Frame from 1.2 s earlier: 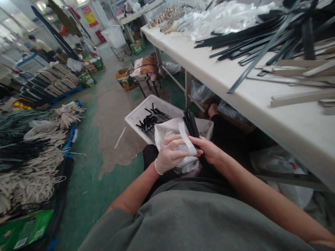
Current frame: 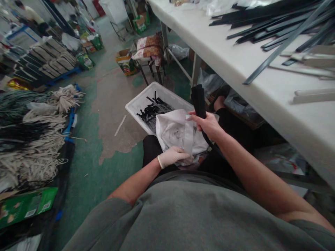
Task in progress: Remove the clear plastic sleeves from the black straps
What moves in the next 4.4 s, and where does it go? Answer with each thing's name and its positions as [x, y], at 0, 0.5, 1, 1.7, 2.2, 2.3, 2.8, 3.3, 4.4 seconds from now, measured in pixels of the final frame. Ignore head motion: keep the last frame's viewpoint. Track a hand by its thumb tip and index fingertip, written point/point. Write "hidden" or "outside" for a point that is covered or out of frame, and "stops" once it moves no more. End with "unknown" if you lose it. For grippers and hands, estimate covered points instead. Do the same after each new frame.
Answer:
bundle of black straps: [200, 105] [188, 132] [184, 138] [182, 140] [180, 138] [178, 139] [170, 137] [167, 137] [169, 139]
clear plastic sleeve: [188, 136] [94, 129] [145, 149] [146, 152] [148, 150] [148, 152] [143, 145] [137, 149] [149, 147]
black strap: hidden hidden hidden [178, 152] [179, 148] [179, 148] [175, 146] [173, 146] [168, 146]
left hand: [192, 154]/[191, 157] [101, 113]/[105, 115] [158, 141]/[161, 143] [163, 142]/[165, 146] [164, 144]/[165, 147] [165, 145]/[166, 148] [161, 145]/[163, 147] [154, 145]/[159, 147] [166, 145]/[170, 146]
right hand: [190, 117]/[190, 115] [186, 140]/[189, 149] [181, 147]/[186, 157] [178, 154]/[183, 152] [177, 150]/[184, 150] [175, 149]/[182, 149] [173, 147]/[173, 143] [169, 147]/[169, 142] [173, 146]/[173, 145]

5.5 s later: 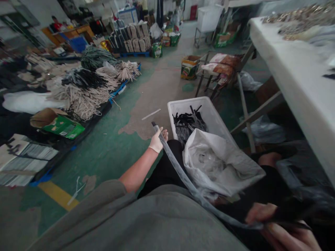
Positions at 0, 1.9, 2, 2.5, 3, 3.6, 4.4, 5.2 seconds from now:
bundle of black straps: [291, 211] [309, 154] [309, 174] [297, 207] [304, 215] [258, 179] [253, 165] [233, 177]
clear plastic sleeve: [191, 187] [214, 115] [213, 125] hidden hidden hidden hidden hidden
black strap: [191, 187] [205, 118] [199, 125] [186, 118] stops
clear plastic sleeve: hidden hidden hidden hidden [214, 153] [222, 165] [231, 181] [173, 130]
left hand: [161, 131]/[164, 129] [216, 98]/[211, 96] [217, 121]/[214, 123] [217, 167]/[212, 165] [212, 152]/[209, 154] [223, 175]/[220, 176] [235, 201]/[228, 204] [181, 134]/[188, 136]
right hand: [264, 217]/[257, 216] [287, 161]/[286, 162] [286, 173]/[281, 174] [283, 203]/[275, 201] [283, 202]/[276, 204] [249, 182]/[237, 179] [239, 174]/[232, 174] [225, 185]/[226, 190]

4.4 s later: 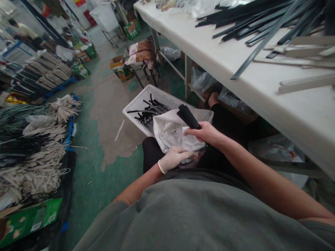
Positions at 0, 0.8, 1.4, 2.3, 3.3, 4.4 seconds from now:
bundle of black straps: [189, 119] [186, 136] [175, 144] [166, 138] [181, 139] [205, 133]
clear plastic sleeve: [186, 139] [124, 137] [144, 149] [144, 142] [139, 147] [172, 154]
black strap: hidden hidden [168, 146] [153, 144] [169, 147] [172, 154]
left hand: [194, 152]/[196, 156] [134, 134]/[137, 133] [157, 138]/[162, 137] [157, 140]/[163, 140] [151, 141]/[158, 139] [141, 143]/[149, 140]
right hand: [185, 132]/[185, 134] [184, 146]/[189, 149] [174, 152]/[180, 159] [171, 146]/[177, 151] [178, 148]/[185, 152] [191, 147]/[190, 149]

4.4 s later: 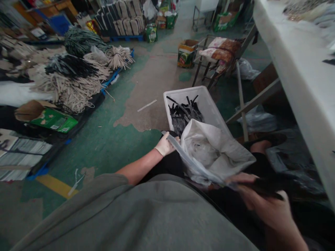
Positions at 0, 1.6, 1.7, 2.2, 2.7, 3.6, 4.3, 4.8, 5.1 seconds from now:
bundle of black straps: [268, 187] [312, 134] [302, 147] [297, 197] [258, 163] [248, 152] [237, 145] [235, 146] [235, 148]
clear plastic sleeve: [196, 167] hidden [227, 102] hidden hidden hidden hidden hidden hidden
black strap: [196, 167] hidden [227, 102] hidden hidden hidden hidden hidden hidden
clear plastic sleeve: hidden hidden hidden [208, 149] [225, 157] [227, 161] [223, 164] [223, 165] [222, 167]
right hand: [234, 184]/[229, 182] [287, 139]/[290, 136] [280, 150]/[281, 147] [280, 188]/[270, 188] [242, 166]/[230, 159] [232, 156]/[230, 161] [227, 152]/[228, 156] [227, 152]/[225, 156] [228, 154]/[224, 157]

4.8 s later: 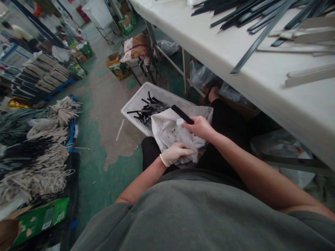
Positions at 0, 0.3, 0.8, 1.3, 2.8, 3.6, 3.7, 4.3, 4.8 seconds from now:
bundle of black straps: [183, 115] [184, 117] [181, 133] [176, 143] hidden [168, 144] [180, 146] [170, 136] [175, 146]
clear plastic sleeve: [186, 136] [185, 140] [83, 124] [141, 150] hidden [140, 150] [136, 152] [143, 150] [146, 155]
black strap: hidden hidden hidden [170, 145] hidden [165, 152] [168, 153] [172, 153] [161, 153]
left hand: [195, 152]/[196, 151] [190, 148]/[192, 150] [80, 120]/[88, 125] [156, 140]/[156, 143] unknown
right hand: [182, 124]/[184, 127] [182, 125]/[184, 129] [183, 140]/[187, 143] [176, 151]/[182, 152] unknown

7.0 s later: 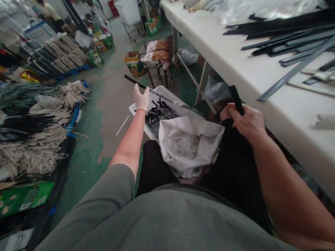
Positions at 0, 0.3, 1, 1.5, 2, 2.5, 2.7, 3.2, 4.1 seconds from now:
bundle of black straps: [237, 100] [241, 147] [246, 143] [214, 144] [196, 132] [203, 124] [201, 124] [204, 123] [199, 129]
clear plastic sleeve: hidden hidden [174, 133] [177, 144] [189, 147] [194, 144] [193, 145] [195, 145] [196, 153]
left hand: [150, 87]/[144, 83] [192, 140]/[187, 140] [171, 134]/[171, 136] [177, 148]/[179, 150] [190, 143]/[190, 134] [197, 165]/[196, 162] [198, 168]/[194, 167] [201, 168]/[197, 163] [198, 151]/[198, 150]
right hand: [228, 109]/[229, 104] [236, 144]/[235, 142] [241, 142]/[237, 142] [208, 154]/[200, 155] [188, 142]/[191, 144] [194, 133]/[196, 134] [193, 133]/[196, 134] [195, 133]/[197, 134] [195, 138]/[196, 140]

